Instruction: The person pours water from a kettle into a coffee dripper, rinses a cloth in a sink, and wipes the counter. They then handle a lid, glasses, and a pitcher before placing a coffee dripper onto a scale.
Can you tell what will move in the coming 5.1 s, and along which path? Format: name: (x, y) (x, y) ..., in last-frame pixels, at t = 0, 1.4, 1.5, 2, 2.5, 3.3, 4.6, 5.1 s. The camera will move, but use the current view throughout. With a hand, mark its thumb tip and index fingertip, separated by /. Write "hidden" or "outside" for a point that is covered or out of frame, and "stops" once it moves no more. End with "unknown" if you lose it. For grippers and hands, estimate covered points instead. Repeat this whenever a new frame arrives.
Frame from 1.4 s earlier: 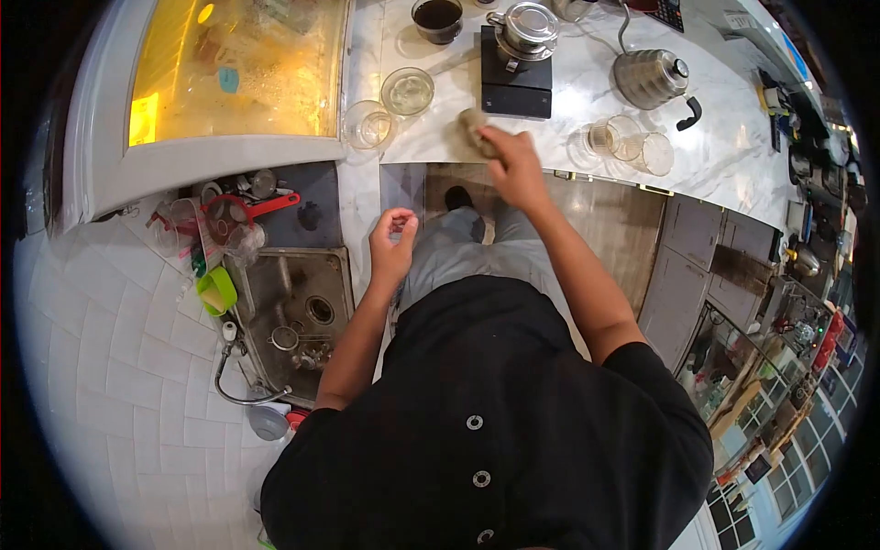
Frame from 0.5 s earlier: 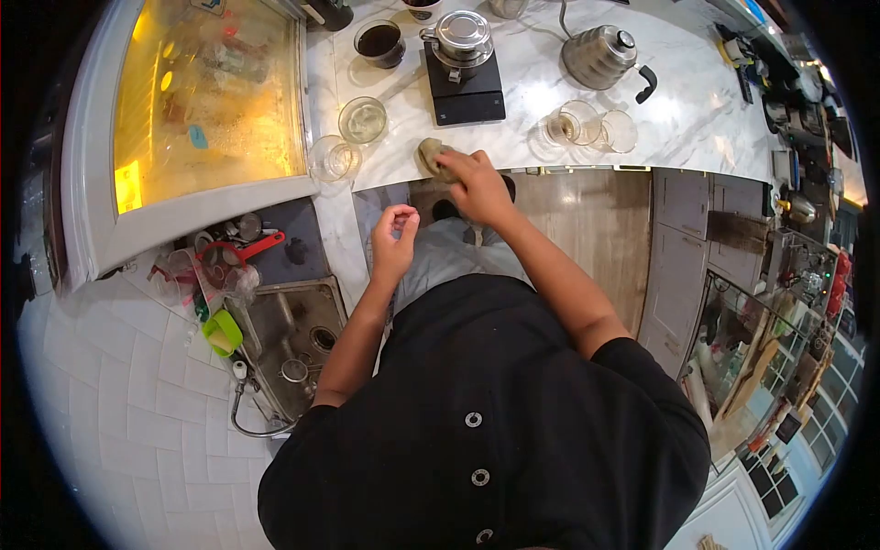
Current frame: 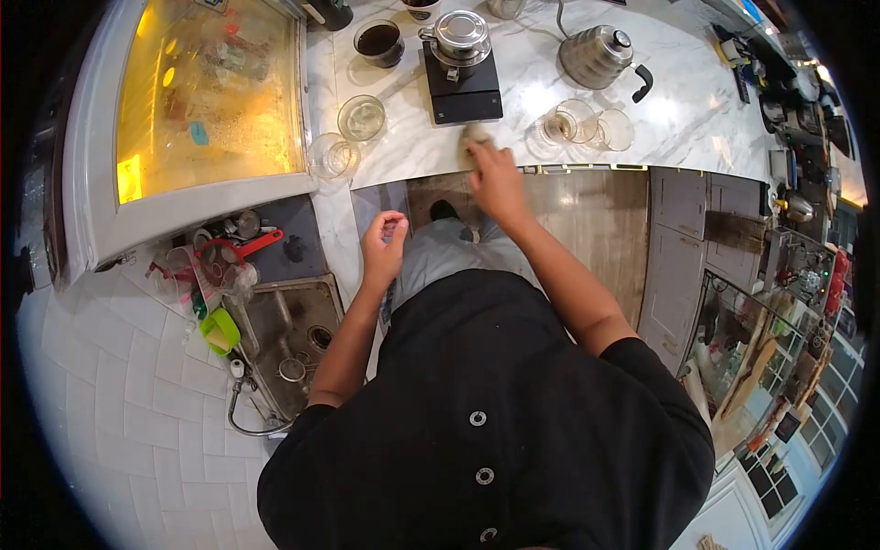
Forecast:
olive-brown cloth: (474, 140) (636, 147) (634, 147) (634, 135) (638, 136) (545, 120) (527, 146) (521, 137)
clear glass with coffee residue: (569, 122) (565, 122) (567, 121) (564, 108) (570, 99) stops
empty clear glass: (609, 131) (609, 131) (610, 132) (606, 117) (610, 113) stops
left hand: (404, 222)/(402, 218) (574, 146)/(561, 101) (578, 145)/(561, 101) (584, 133)/(555, 88) (589, 125)/(564, 80) (470, 206)/(444, 171) (431, 214)/(427, 196) (424, 214)/(419, 197)
right hand: (479, 172)/(479, 142) (631, 170)/(642, 146) (621, 168)/(636, 144) (613, 142)/(631, 127) (629, 146)/(640, 130) (545, 150)/(550, 126) (532, 171)/(532, 140) (525, 166)/(527, 132)

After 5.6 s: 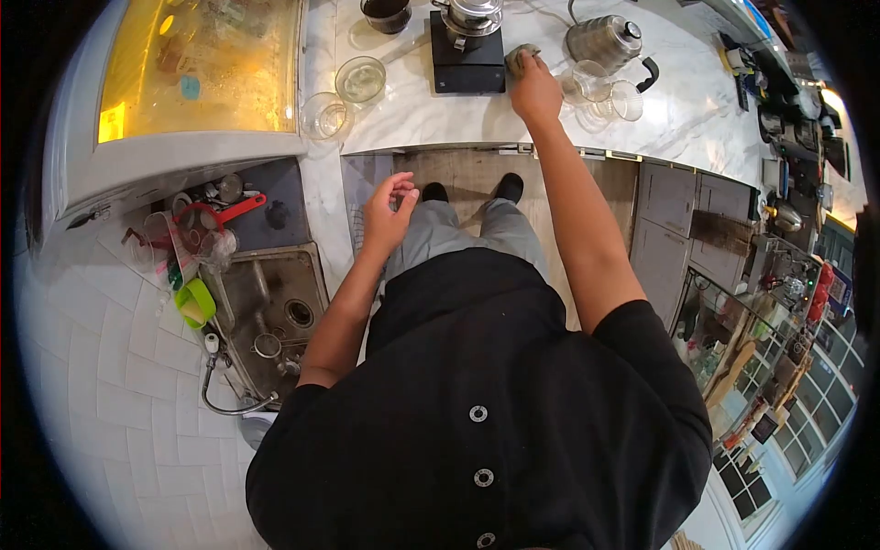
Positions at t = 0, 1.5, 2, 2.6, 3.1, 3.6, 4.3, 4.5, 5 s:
olive-brown cloth: (520, 60) (441, 121) (378, 138) (342, 222) (321, 221) (361, 395) (371, 434) (375, 460) (395, 449)
left hand: (415, 192)/(410, 175) (392, 205)/(363, 175) (372, 225)/(346, 199) (367, 282)/(337, 273) (421, 348)/(395, 351) (426, 403)/(406, 406) (435, 443)/(423, 446) (436, 451)/(428, 454) (433, 444)/(425, 448)
right hand: (523, 81)/(524, 51) (465, 148)/(449, 120) (400, 167)/(382, 138) (374, 219)/(346, 213) (343, 220)/(314, 204) (371, 373)/(351, 381) (388, 416)/(371, 424) (386, 443)/(372, 452) (406, 431)/(395, 440)

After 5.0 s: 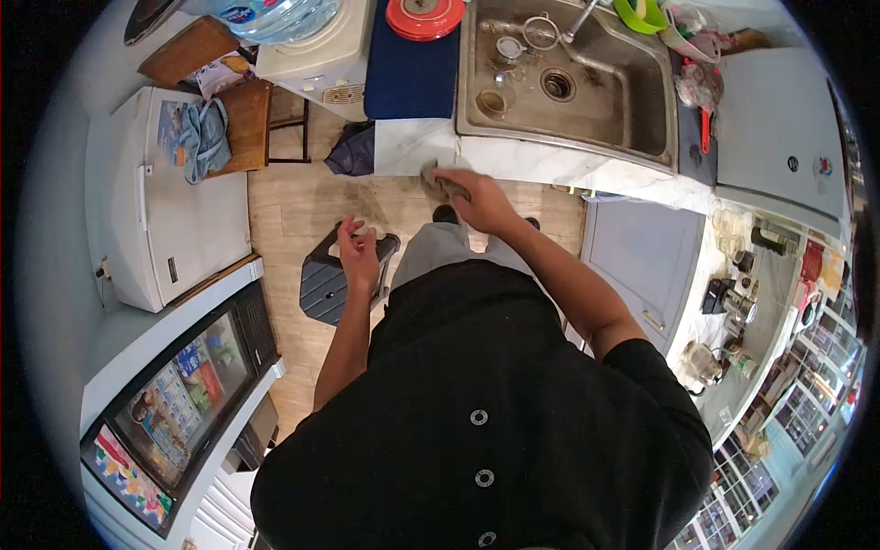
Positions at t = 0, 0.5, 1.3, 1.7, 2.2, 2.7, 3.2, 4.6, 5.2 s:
olive-brown cloth: (439, 181) (598, 169) (694, 213) (713, 185) (718, 167) (724, 163) (724, 186) stops
left hand: (372, 231)/(353, 215) (461, 200)/(461, 173) (647, 205)/(652, 185) (666, 197)/(672, 178) (664, 172)/(666, 153) (652, 174)/(655, 155) (708, 243)/(717, 235) (720, 286)/(725, 276) (717, 287)/(718, 277)
right hand: (456, 201)/(434, 178) (609, 199)/(604, 172) (698, 229)/(703, 215) (728, 194)/(732, 183) (703, 172)/(714, 166) (714, 174)/(724, 163) (709, 311)/(709, 306) (714, 311)/(714, 317) (712, 317)/(710, 318)

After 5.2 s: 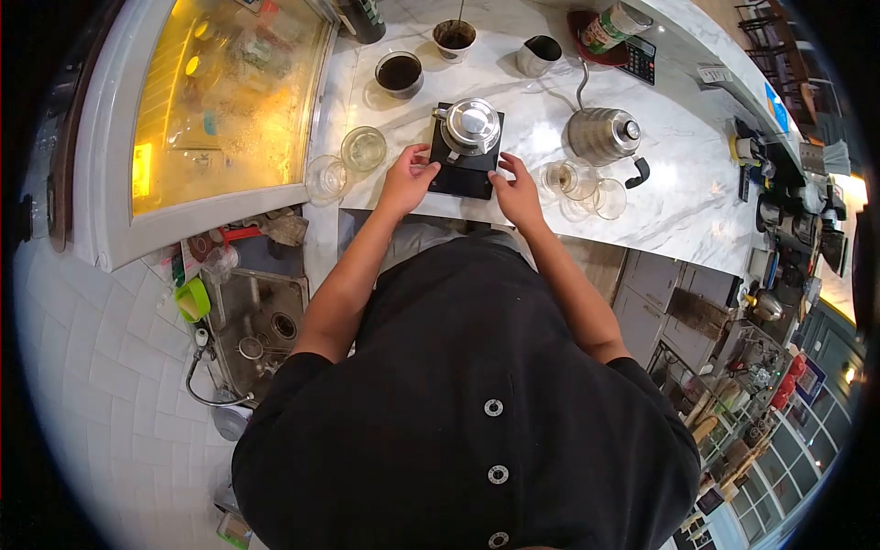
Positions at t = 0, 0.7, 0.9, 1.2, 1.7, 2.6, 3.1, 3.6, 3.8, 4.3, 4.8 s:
round metal dripper lid: (473, 122) (473, 120) (484, 113) (534, 192) (515, 203) stops
metal coffee dripper: (470, 133) (470, 133) (470, 133) (470, 133) (470, 133) (471, 126) (474, 120) (479, 101) (480, 109) (479, 123) (518, 134)
left hand: (437, 168)/(428, 149) (426, 168)/(421, 150) (426, 169)/(422, 149) (425, 175)/(426, 157) (436, 194)/(438, 177) (438, 110)/(441, 107) (443, 108)/(442, 115) (439, 84)/(445, 95) (443, 93)/(448, 103) (445, 109)/(442, 120) (479, 125)/(477, 137)
right hand: (490, 174)/(502, 155) (484, 146)/(474, 162) (495, 145)/(482, 156) (535, 220)/(522, 227) (515, 222)/(501, 228) (535, 194)/(529, 193) (539, 210)/(530, 210) (535, 213)/(527, 211) (535, 216)/(528, 215) (536, 222)/(531, 217) (562, 230)/(558, 225)

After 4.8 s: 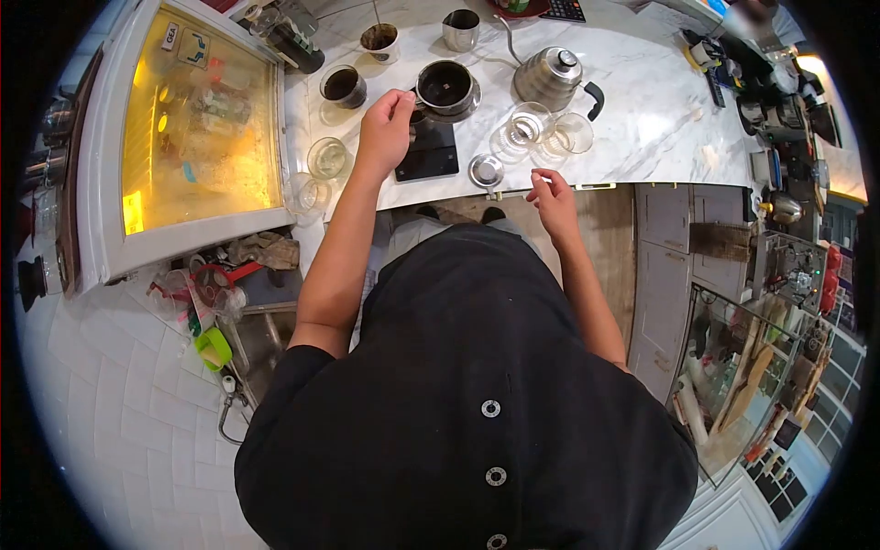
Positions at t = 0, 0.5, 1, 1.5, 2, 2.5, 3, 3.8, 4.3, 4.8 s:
metal coffee dripper: (445, 89) (469, 29) (461, 9) stops
small handled pitcher of coffee: (415, 126) (415, 126) (415, 126) (415, 126) (415, 126) (415, 126) (415, 126) (421, 110) (427, 111) (427, 119)
clear glass of water: (327, 158) (327, 158) (327, 158) (327, 158) (327, 158) (327, 158) (327, 158) (325, 156) (338, 137) (332, 139)
left hand: (409, 95)/(414, 108) (438, 34)/(445, 45) (437, 13)/(441, 24) (439, 12)/(436, 20) (438, 13)/(433, 19) (410, 49)/(403, 46) (343, 144)/(340, 140) (342, 171)/(314, 134) (355, 158)/(329, 117) (328, 203)/(311, 185)
right hand: (534, 175)/(531, 174) (562, 189)/(562, 186) (566, 180)/(566, 180) (559, 176)/(559, 176) (555, 175)/(555, 175) (546, 171)/(545, 173) (461, 149)/(457, 152) (411, 135)/(407, 152) (431, 131)/(431, 151) (437, 132)/(441, 153)

